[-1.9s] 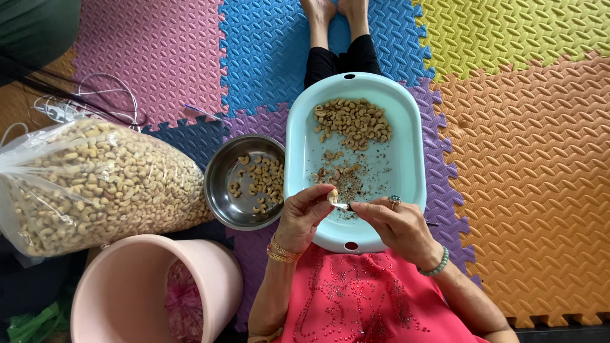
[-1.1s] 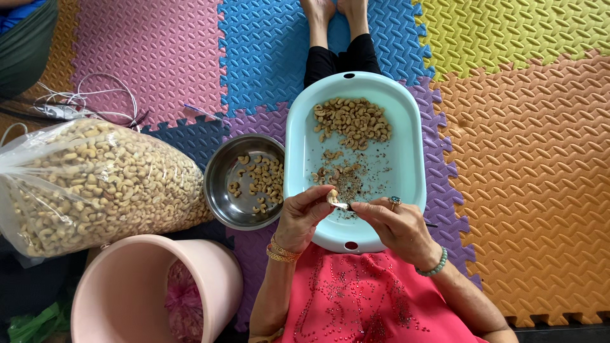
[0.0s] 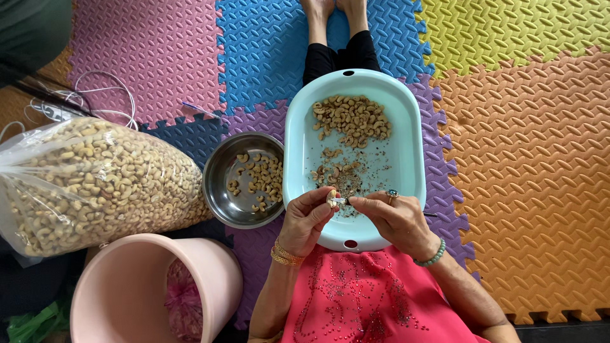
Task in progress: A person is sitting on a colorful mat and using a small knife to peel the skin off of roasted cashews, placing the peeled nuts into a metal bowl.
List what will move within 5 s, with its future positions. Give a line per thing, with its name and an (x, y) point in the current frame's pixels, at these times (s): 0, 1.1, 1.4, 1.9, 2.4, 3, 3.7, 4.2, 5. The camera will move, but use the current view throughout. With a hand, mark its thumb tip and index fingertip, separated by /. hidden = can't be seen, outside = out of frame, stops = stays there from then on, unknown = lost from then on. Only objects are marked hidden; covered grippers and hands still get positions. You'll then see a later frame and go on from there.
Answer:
small black-handled knife: (347, 201) (347, 199) (346, 197) (362, 190) (356, 196) (381, 172) (383, 172) (377, 185) (366, 191)
cashew nut: (331, 197) (333, 196) (333, 195) (331, 193) (333, 189) (349, 181) (363, 174) (352, 190) (343, 188)
left hand: (328, 206)/(330, 188) (330, 205)/(330, 188) (328, 203)/(331, 187) (327, 200)/(330, 181) (323, 191)/(327, 185) (344, 193)/(347, 184) (363, 175)/(365, 169) (347, 193)/(351, 181) (342, 194)/(342, 181)
right hand: (367, 204)/(350, 202) (366, 202)/(353, 201) (371, 196)/(352, 196) (370, 194)/(360, 183) (342, 199)/(343, 188) (375, 177)/(374, 162) (379, 179)/(379, 168) (370, 192)/(368, 179) (353, 191)/(355, 185)

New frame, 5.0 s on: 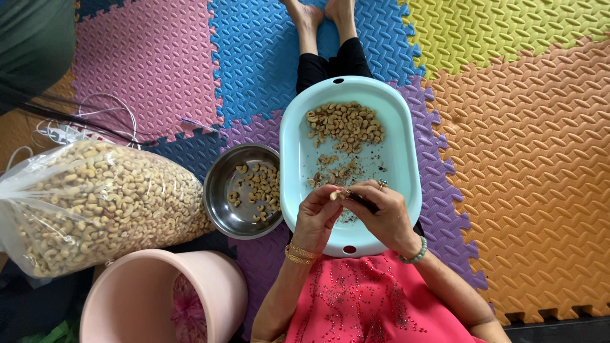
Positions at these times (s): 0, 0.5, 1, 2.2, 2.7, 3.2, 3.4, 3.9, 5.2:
small black-handled knife: (356, 197) (350, 199) (351, 205) (348, 203) (348, 207) (347, 203) (346, 202) (370, 199) (340, 196)
cashew nut: (336, 195) (337, 194) (331, 198) (333, 198) (335, 200) (335, 199) (334, 198) (337, 200) (319, 193)
left hand: (336, 201)/(335, 188) (332, 201)/(333, 191) (324, 202)/(327, 187) (327, 203)/(327, 188) (329, 204)/(331, 190) (328, 205)/(329, 190) (327, 205)/(330, 190) (332, 208)/(332, 193) (318, 198)/(319, 182)
right hand: (344, 198)/(345, 192) (344, 198)/(341, 192) (359, 210)/(349, 198) (356, 208)/(348, 198) (357, 209)/(347, 201) (356, 205)/(348, 196) (354, 204)/(344, 192) stops

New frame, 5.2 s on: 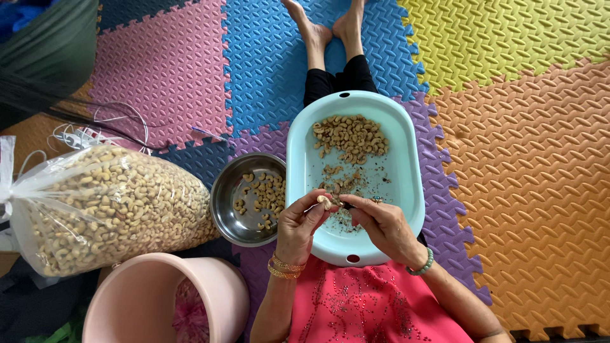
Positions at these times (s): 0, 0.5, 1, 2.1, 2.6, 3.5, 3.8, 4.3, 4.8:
small black-handled knife: (345, 205) (343, 210) (340, 212) (338, 211) (336, 206) (344, 213) (345, 217) stops
cashew nut: (324, 201) (318, 202) (321, 203) (322, 204) (324, 205) (328, 207) (326, 209) (329, 212) (336, 215)
left hand: (323, 206)/(324, 191) (314, 207)/(315, 192) (318, 208)/(317, 193) (318, 208)/(319, 196) (319, 209)/(321, 196) (328, 217)/(329, 199) (326, 217)/(326, 201) (329, 218)/(329, 207) (339, 224)/(335, 207)
right hand: (355, 212)/(343, 197) (357, 217)/(345, 204) (354, 217)/(341, 207) stops

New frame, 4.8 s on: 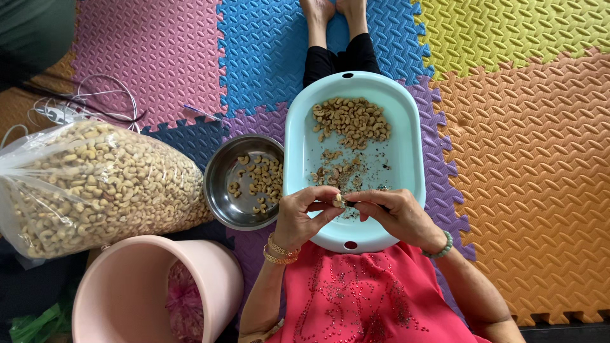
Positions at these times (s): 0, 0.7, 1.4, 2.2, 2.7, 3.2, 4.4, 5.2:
cashew nut: (338, 200) (339, 199) (330, 197) (330, 198) (329, 201) (326, 197) stops
left hand: (341, 209)/(338, 192) (338, 209)/(340, 190) (331, 205)/(332, 186) (326, 208)/(332, 190) (329, 212)/(331, 191) (328, 207)/(327, 187) stops

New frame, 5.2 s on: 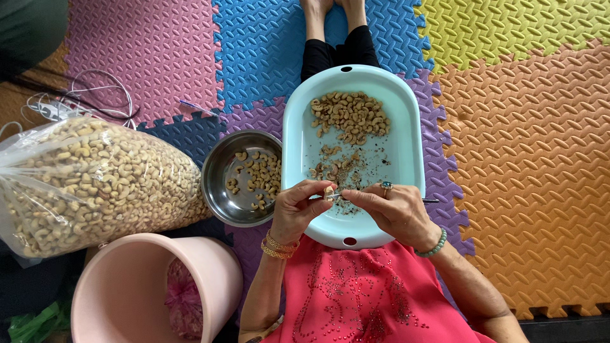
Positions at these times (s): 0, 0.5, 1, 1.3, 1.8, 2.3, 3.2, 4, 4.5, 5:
small black-handled knife: (341, 195) (341, 195) (344, 199) (342, 197) (348, 190) (362, 193) (345, 200) stops
left hand: (331, 204)/(330, 184) (330, 205)/(330, 185) (333, 206)/(332, 185) (332, 206)/(332, 184) (329, 202)/(329, 183) (330, 190)/(333, 183) (325, 198)/(323, 182) (321, 197)/(325, 183) (318, 189)/(325, 176) (325, 191)/(323, 176)
right hand: (363, 197)/(346, 194) (365, 196)/(347, 194) (364, 201)/(350, 196) (366, 198)/(348, 195) (369, 194)/(350, 188) (347, 192)/(349, 187) (352, 207)/(341, 185) stops

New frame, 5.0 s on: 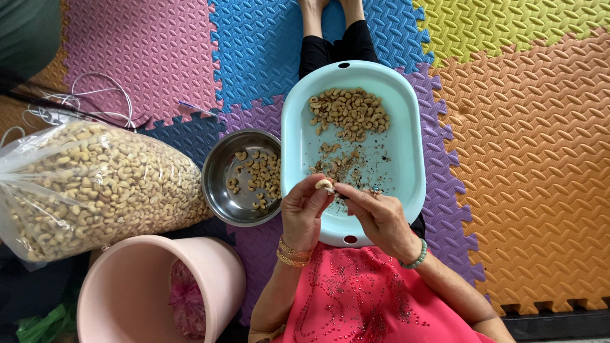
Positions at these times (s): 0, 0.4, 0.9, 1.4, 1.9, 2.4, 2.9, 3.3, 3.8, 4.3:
cashew nut: (325, 185) (321, 180) (322, 181) (323, 184) (323, 183) (323, 182) (323, 187) (321, 191) (318, 196) (323, 188)
left hand: (323, 190)/(321, 175) (320, 186)/(316, 175) (320, 187)/(317, 176) (321, 191)/(318, 179) (321, 190)/(319, 179) (321, 190)/(320, 178) (318, 193)/(320, 181) (317, 196)/(319, 184) (312, 200)/(318, 189) (315, 194)/(317, 179)

